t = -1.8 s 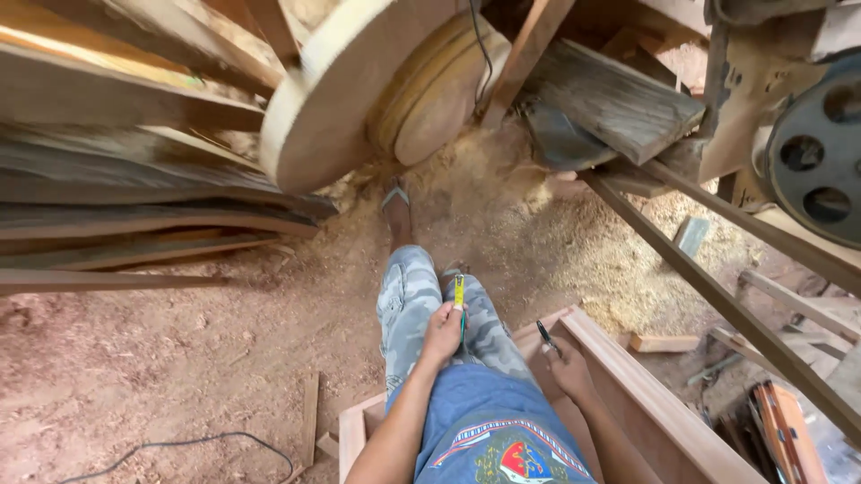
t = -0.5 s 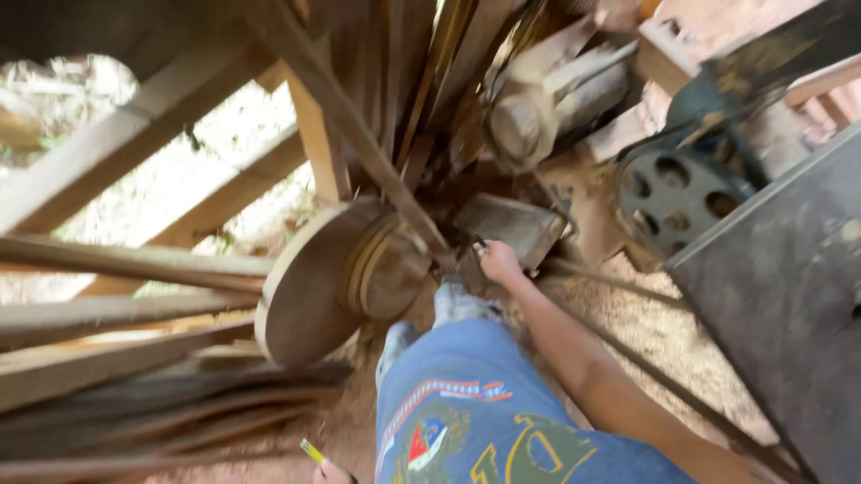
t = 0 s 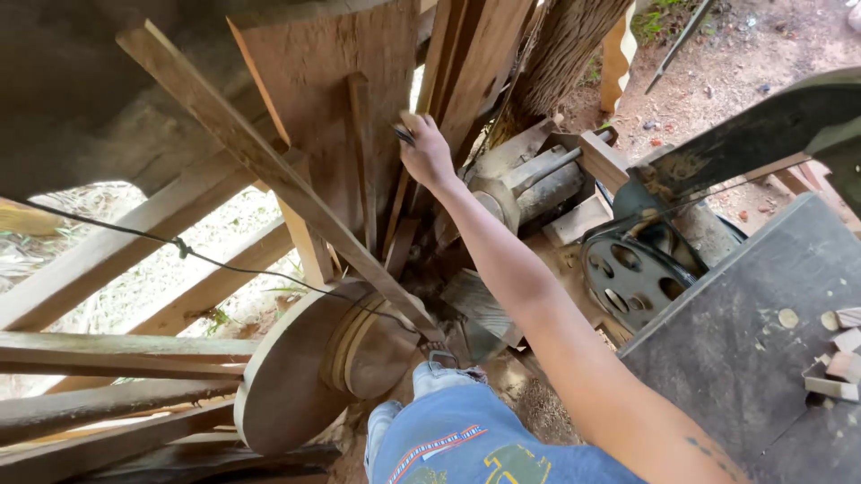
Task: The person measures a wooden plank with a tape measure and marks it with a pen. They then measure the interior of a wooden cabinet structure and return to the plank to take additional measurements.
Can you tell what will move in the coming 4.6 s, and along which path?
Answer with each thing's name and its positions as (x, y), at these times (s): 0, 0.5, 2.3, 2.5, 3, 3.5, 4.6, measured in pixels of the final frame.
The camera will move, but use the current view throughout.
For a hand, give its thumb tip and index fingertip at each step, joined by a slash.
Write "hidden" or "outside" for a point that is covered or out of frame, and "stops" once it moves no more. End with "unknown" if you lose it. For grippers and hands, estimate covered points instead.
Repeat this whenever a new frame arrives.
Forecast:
black pen: (404, 134) (342, 119) hidden (367, 277) (265, 171) (377, 204) hidden
long narrow wooden strip: (282, 181) (282, 181) (282, 181) (282, 181) (267, 232) (310, 240) (210, 297)
right hand: (402, 133)/(402, 112) (373, 127)/(360, 77) unknown

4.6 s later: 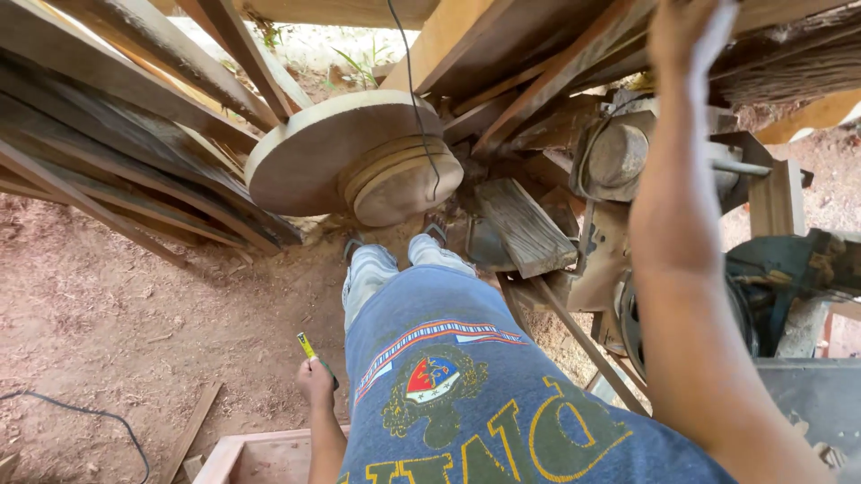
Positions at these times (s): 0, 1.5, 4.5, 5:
tape measure with yellow blade: (316, 363) (298, 404) hidden hidden
left hand: (312, 351)/(320, 355) (292, 393)/(305, 399) unknown

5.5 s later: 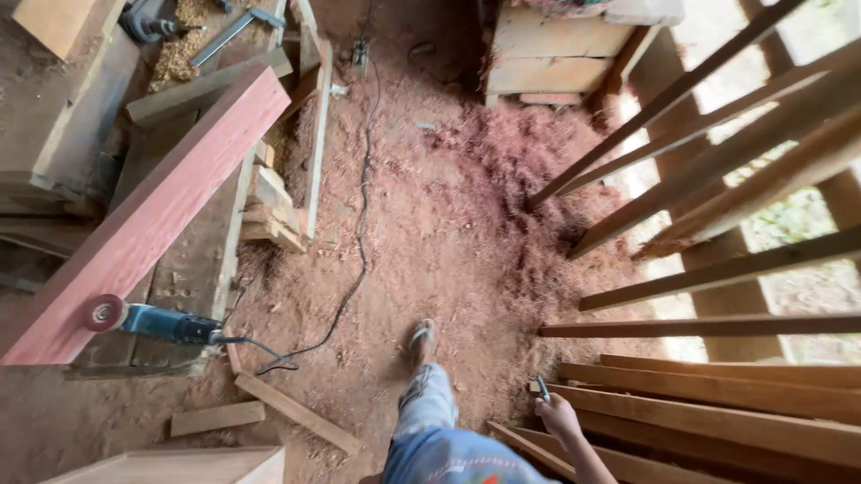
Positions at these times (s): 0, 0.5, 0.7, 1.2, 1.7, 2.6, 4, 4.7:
black pen: (543, 390) (539, 313) (540, 273) (568, 153) (529, 63) outside outside outside
right hand: (537, 397)/(539, 404) (523, 333)/(526, 340) (505, 286)/(508, 293) (560, 159)/(561, 167) (520, 63)/(519, 74) outside outside outside

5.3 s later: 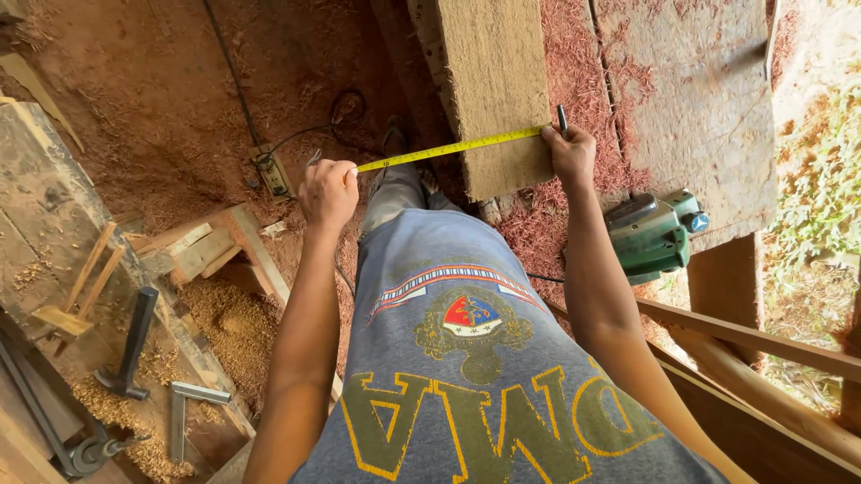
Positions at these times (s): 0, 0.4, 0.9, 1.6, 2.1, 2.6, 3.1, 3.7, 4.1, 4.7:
tape measure with yellow blade: (344, 172) (345, 181) (403, 188) (433, 212) (414, 182) (491, 206) (443, 191) hidden hidden hidden
black pen: (561, 120) (572, 117) (552, 154) (540, 186) (517, 177) (540, 153) (533, 155) (535, 153) (526, 172) (531, 170)
thick yellowish wooden plank: (495, 87) (495, 87) (495, 87) (491, 48) (481, 43) (548, 23) (541, 33) (545, 15) (545, 31) (540, 55)
left hand: (353, 171)/(353, 167) (357, 173)/(353, 167) (425, 196)/(415, 171) (464, 194)/(463, 190) (442, 188)/(434, 184) (511, 222)/(493, 202) (457, 200)/(451, 187) (354, 268)/(347, 279) (362, 237)/(355, 234) (366, 236)/(359, 236)
right hand: (547, 128)/(548, 129) (551, 127)/(552, 126) (541, 154)/(541, 148) (526, 192)/(529, 199) (504, 187)/(509, 186) (505, 176)/(551, 147) (503, 175)/(555, 150) (503, 177)/(553, 155) (491, 197)/(558, 151) (498, 196)/(559, 154)

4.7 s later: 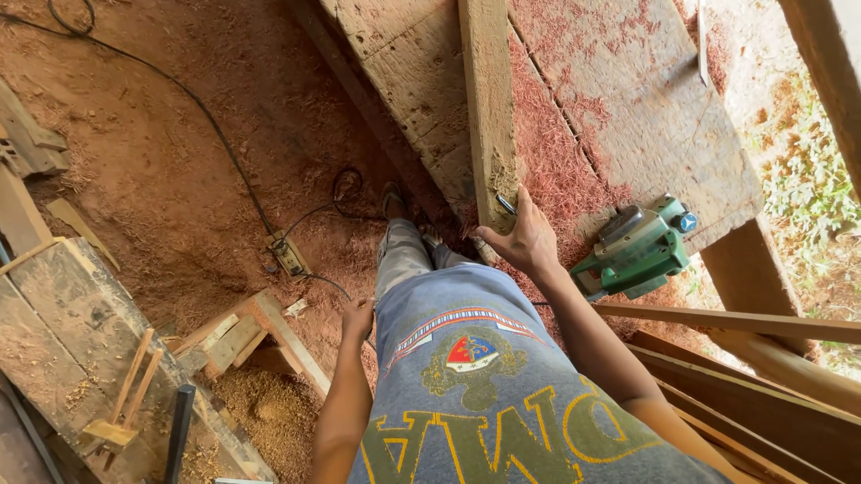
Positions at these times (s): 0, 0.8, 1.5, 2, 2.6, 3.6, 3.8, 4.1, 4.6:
tape measure with yellow blade: hidden hidden hidden hidden hidden (429, 241) (425, 244) (459, 227) (491, 240)
black pen: (506, 204) (578, 203) (537, 202) (538, 202) (536, 201) (508, 196) (513, 201) (523, 204) (540, 219)
thick yellowish wooden plank: (490, 108) (532, 104) (521, 138) (521, 138) (521, 138) (506, 115) (511, 117) (530, 117) (552, 133)
left hand: (374, 295)/(369, 296) (374, 295)/(366, 298) (378, 303)/(373, 306) (371, 301)/(363, 302) (377, 297)/(369, 300) (452, 215)/(448, 211) (456, 222)/(443, 210) (487, 238)/(457, 215) (509, 249)/(495, 229)
right hand: (481, 233)/(527, 185) (543, 222)/(579, 185) (517, 218)/(555, 199) (516, 216)/(553, 206) (514, 216)/(555, 203) (482, 213)/(523, 213) (489, 215)/(517, 218) (504, 215)/(512, 215) (524, 226)/(521, 223)

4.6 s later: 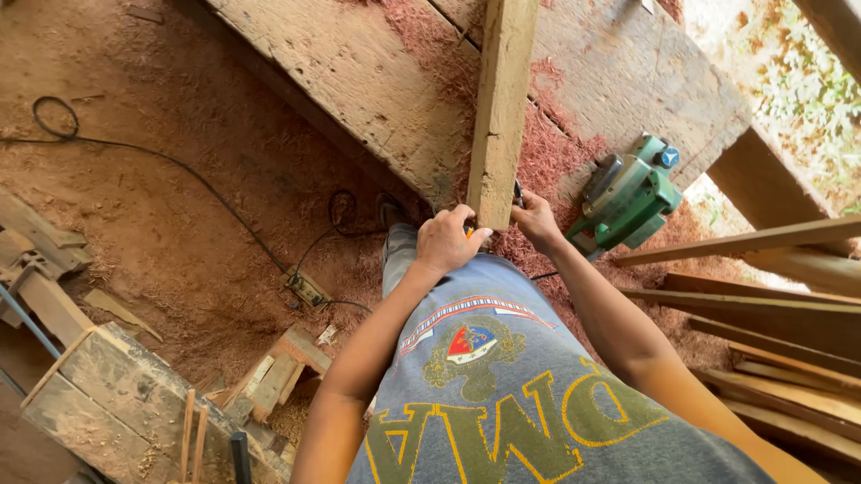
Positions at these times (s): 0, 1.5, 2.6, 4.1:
tape measure with yellow blade: (468, 229) (385, 138) stops
black pen: (518, 194) (535, 144) (531, 136) (522, 138)
left hand: (488, 233)/(470, 217) (399, 138)/(401, 132) stops
right hand: (504, 205)/(500, 202) (527, 151)/(524, 165) (521, 148)/(527, 148) (514, 156)/(524, 153)

